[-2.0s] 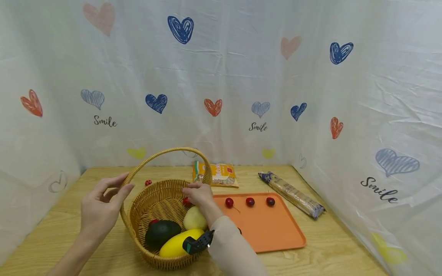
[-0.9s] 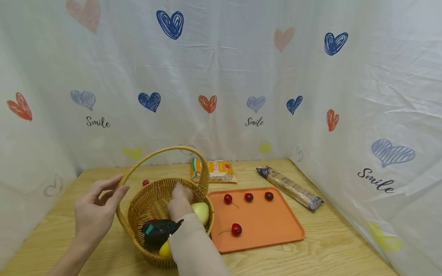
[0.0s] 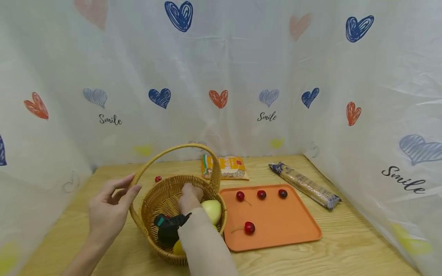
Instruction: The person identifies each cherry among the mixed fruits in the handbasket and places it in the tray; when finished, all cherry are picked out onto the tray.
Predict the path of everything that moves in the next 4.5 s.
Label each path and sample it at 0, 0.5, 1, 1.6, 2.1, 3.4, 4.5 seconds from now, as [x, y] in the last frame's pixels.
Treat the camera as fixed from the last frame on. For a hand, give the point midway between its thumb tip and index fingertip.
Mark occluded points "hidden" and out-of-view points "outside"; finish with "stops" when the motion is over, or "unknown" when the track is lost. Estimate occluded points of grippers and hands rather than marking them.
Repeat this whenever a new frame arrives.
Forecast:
red cherry: hidden hidden [185, 188] [176, 185] [179, 193] [271, 204] [270, 222]
right hand: [189, 189] [187, 192] [184, 190] [173, 183] [176, 192] [271, 204] [269, 221]

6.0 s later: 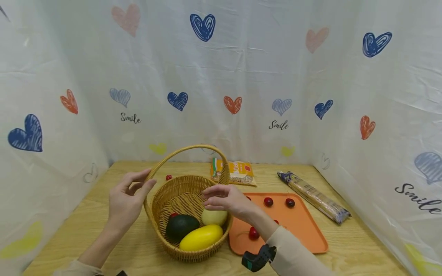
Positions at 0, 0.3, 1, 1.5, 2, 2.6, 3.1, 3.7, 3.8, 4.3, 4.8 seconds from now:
red cherry: [173, 215] [173, 215] [173, 215] [173, 215] [164, 224] [167, 215] [170, 208] [188, 194] [195, 193] [255, 193] [301, 205]
right hand: [203, 199] [182, 203] [166, 194] [169, 196] [157, 220] [158, 226] [164, 208] [184, 192] [192, 191] [253, 192] [298, 205]

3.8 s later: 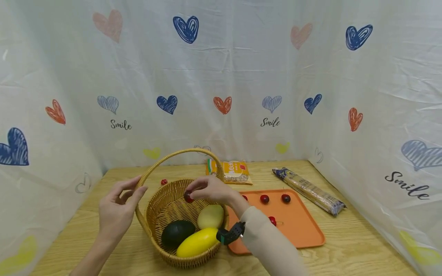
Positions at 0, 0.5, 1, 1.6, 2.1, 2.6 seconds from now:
red cherry: [189, 196] [249, 192] [295, 201] [297, 222] [296, 222] [293, 228]
right hand: [186, 194] [247, 191] [293, 200] [294, 221] [293, 221] [302, 199]

